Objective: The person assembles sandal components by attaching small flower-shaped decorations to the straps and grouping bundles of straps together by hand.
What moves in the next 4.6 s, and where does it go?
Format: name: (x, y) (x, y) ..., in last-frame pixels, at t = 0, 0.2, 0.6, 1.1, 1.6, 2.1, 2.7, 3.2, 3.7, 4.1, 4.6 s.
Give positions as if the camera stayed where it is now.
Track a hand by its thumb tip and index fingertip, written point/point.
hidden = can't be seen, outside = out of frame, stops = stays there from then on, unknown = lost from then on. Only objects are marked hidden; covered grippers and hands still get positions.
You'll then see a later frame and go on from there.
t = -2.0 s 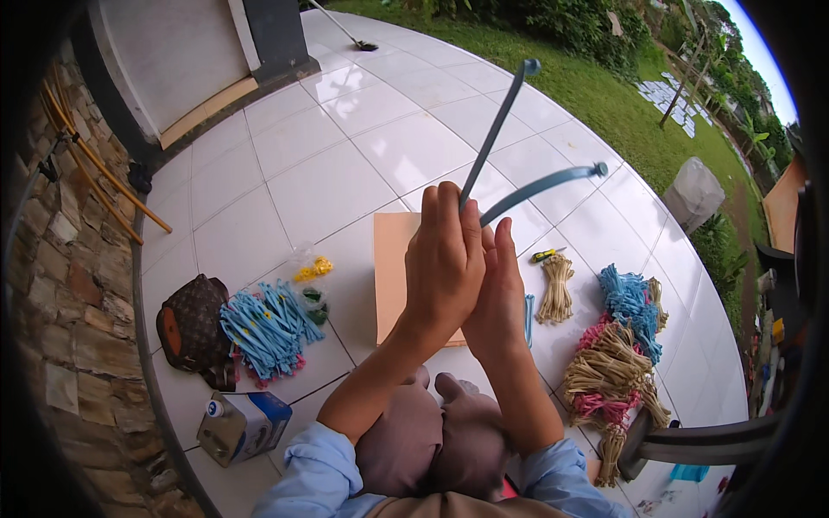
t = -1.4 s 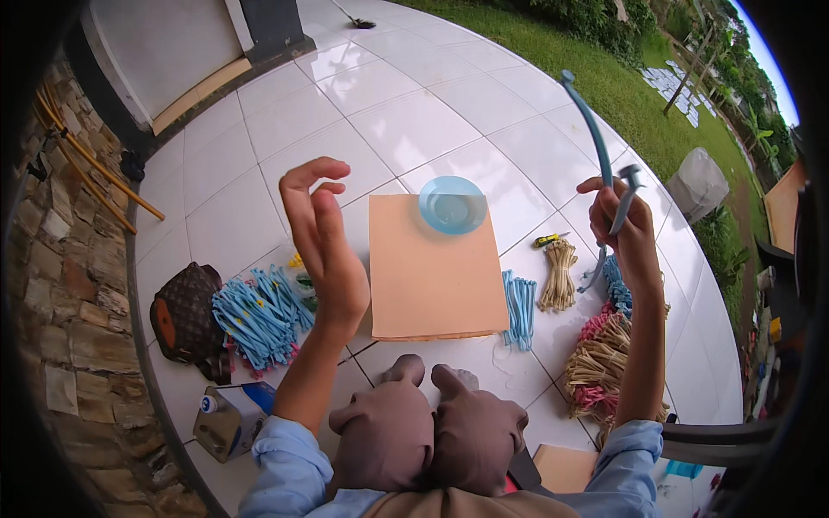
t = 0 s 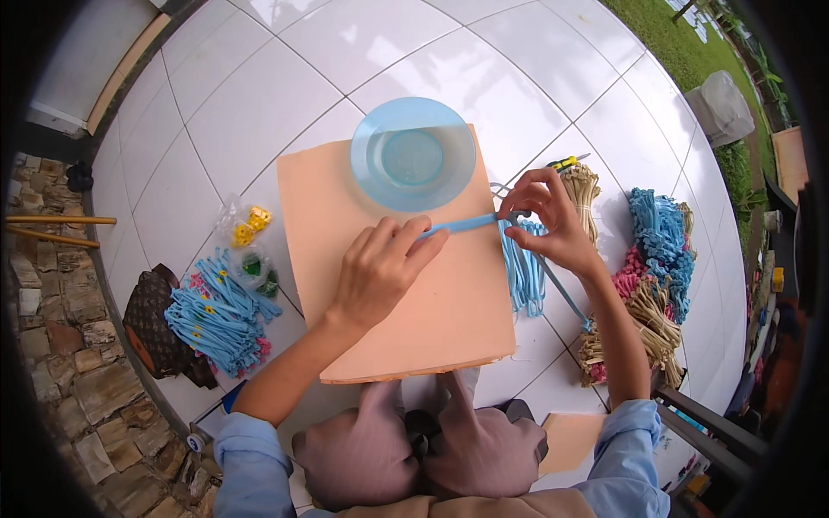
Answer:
first pair of light blue sandal straps: (490, 221) (487, 220) (486, 220) (485, 220) (476, 226) (461, 230) (479, 224) (479, 219) (479, 218) (488, 220) (533, 330)
left hand: (414, 252)/(441, 231) (412, 248)/(440, 227) (410, 247)/(434, 228) (407, 248)/(442, 230) (417, 248)/(443, 226) (419, 245)/(434, 225) (419, 246)/(449, 229) (413, 247)/(447, 227) (413, 245)/(446, 228) (417, 249)/(447, 232) (421, 332)/(425, 318)
right hand: (507, 234)/(517, 186) (503, 237)/(516, 189) (493, 255)/(529, 211) (490, 260)/(513, 214) (454, 191)/(428, 168) (440, 185)/(416, 174) (501, 230)/(494, 204) (493, 257)/(474, 223) (501, 253)/(490, 220) (513, 230)/(524, 191) (606, 333)/(662, 304)

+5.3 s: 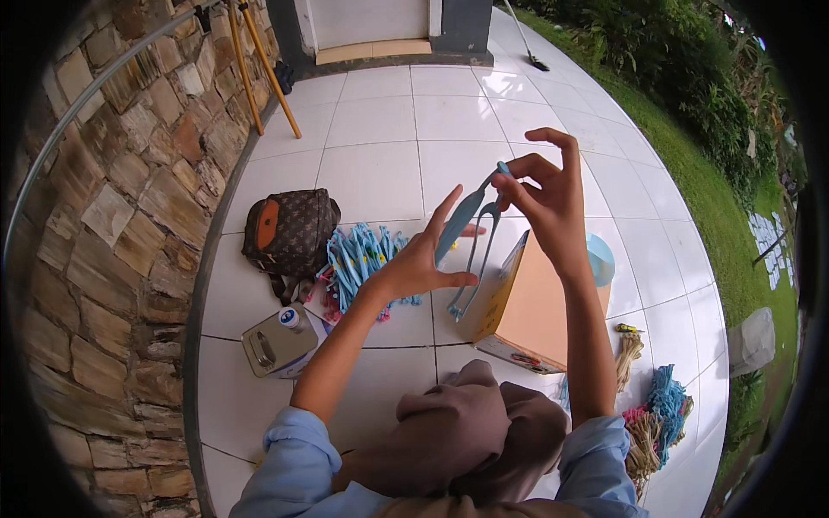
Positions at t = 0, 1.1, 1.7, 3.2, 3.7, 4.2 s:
first pair of light blue sandal straps: (469, 233) (462, 303) stops
second pair of light blue sandal straps: hidden hidden hidden (656, 311) (662, 295) (670, 311)
single light blue sandal strap: hidden hidden hidden (657, 389) (662, 369) (662, 369)
left hand: (482, 282)/(461, 191) (457, 255)/(463, 247) (587, 407)/(591, 404) (674, 289)/(671, 298) (668, 271)/(667, 281) (675, 318)/(673, 330)
right hand: (497, 180)/(527, 140) (464, 297)/(458, 278) (599, 392)/(603, 387) (626, 348)/(658, 343) (636, 349)/(664, 345) (651, 356)/(666, 349)

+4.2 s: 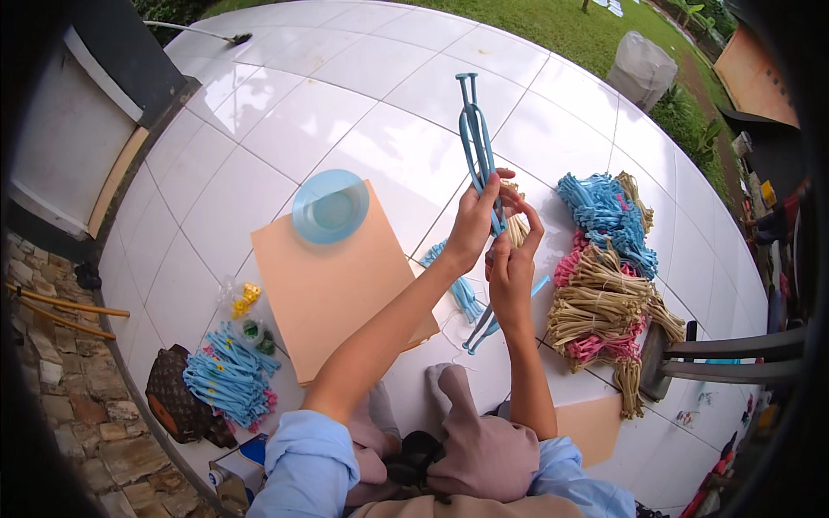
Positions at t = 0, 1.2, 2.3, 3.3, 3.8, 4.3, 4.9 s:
second pair of light blue sandal straps: (481, 162) (443, 193) (293, 319) (389, 294) (350, 301) (337, 372) (302, 345)
left hand: (493, 167)/(509, 176) (445, 194)/(447, 200) (286, 327)/(279, 290) (309, 333)/(338, 367) (320, 355)/(307, 320) (312, 373)/(295, 351) (304, 355)/(301, 342)
right hand: (504, 236)/(521, 205) (479, 209)/(504, 172) (326, 342)/(337, 268) (416, 334)/(457, 262) (425, 361)/(457, 273) (407, 407)/(338, 290) (374, 346)/(456, 210)

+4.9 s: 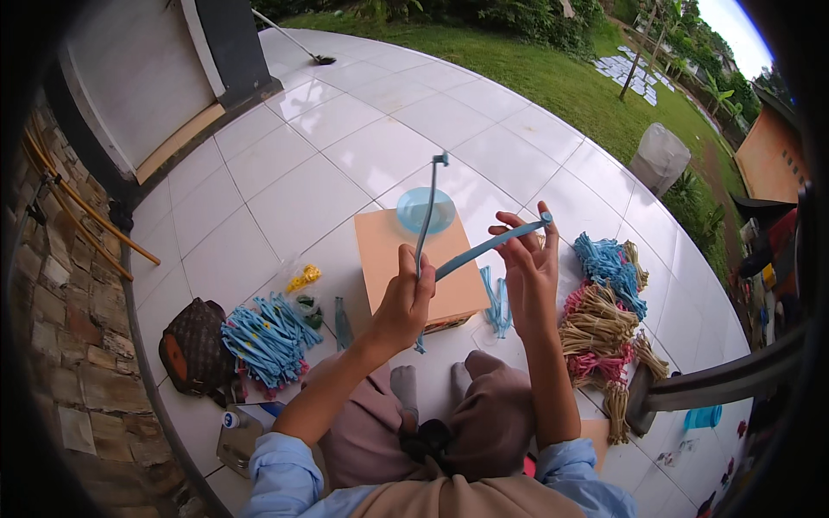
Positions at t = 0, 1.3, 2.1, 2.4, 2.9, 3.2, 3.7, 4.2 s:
second pair of light blue sandal straps: (440, 259) (480, 266) (465, 244) (464, 246) (465, 247) (463, 246) (455, 251) (461, 247)
left hand: (433, 271)/(425, 268) (443, 274)/(439, 266) (426, 265)/(444, 249) stops
right hand: (509, 238)/(537, 202) (488, 279)/(463, 243) (471, 250)/(467, 223) (471, 252)/(470, 226) (469, 266)/(481, 235) (468, 259)/(453, 221) (471, 264)/(423, 225) (470, 258)/(443, 234)

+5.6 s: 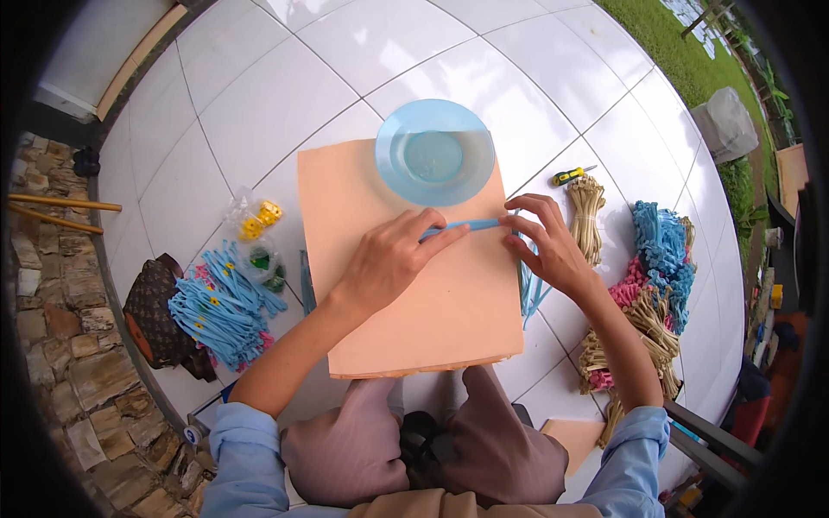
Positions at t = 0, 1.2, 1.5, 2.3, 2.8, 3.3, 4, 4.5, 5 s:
second pair of light blue sandal straps: (487, 224) hidden hidden hidden outside (635, 431) (610, 312) (567, 252) (512, 253)

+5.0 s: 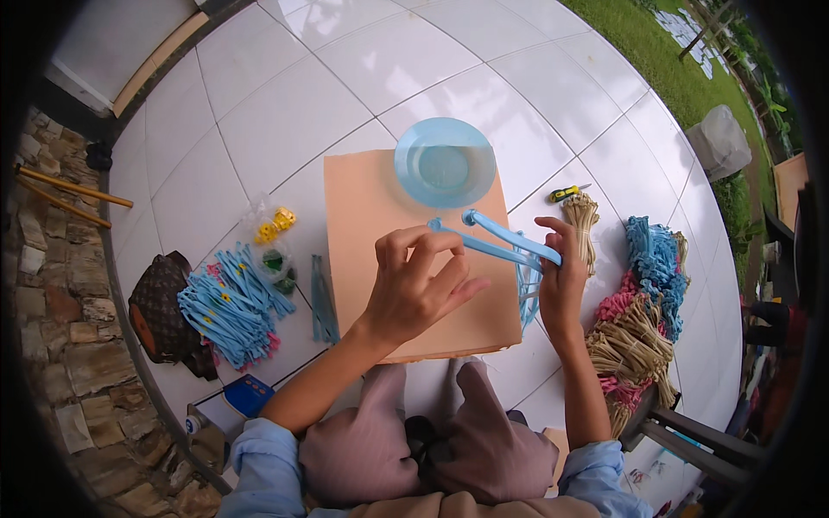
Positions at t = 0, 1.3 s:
left hand: (477, 282)/(452, 281) (462, 271)/(481, 254)
right hand: (550, 242)/(542, 222) (524, 260)/(543, 194)

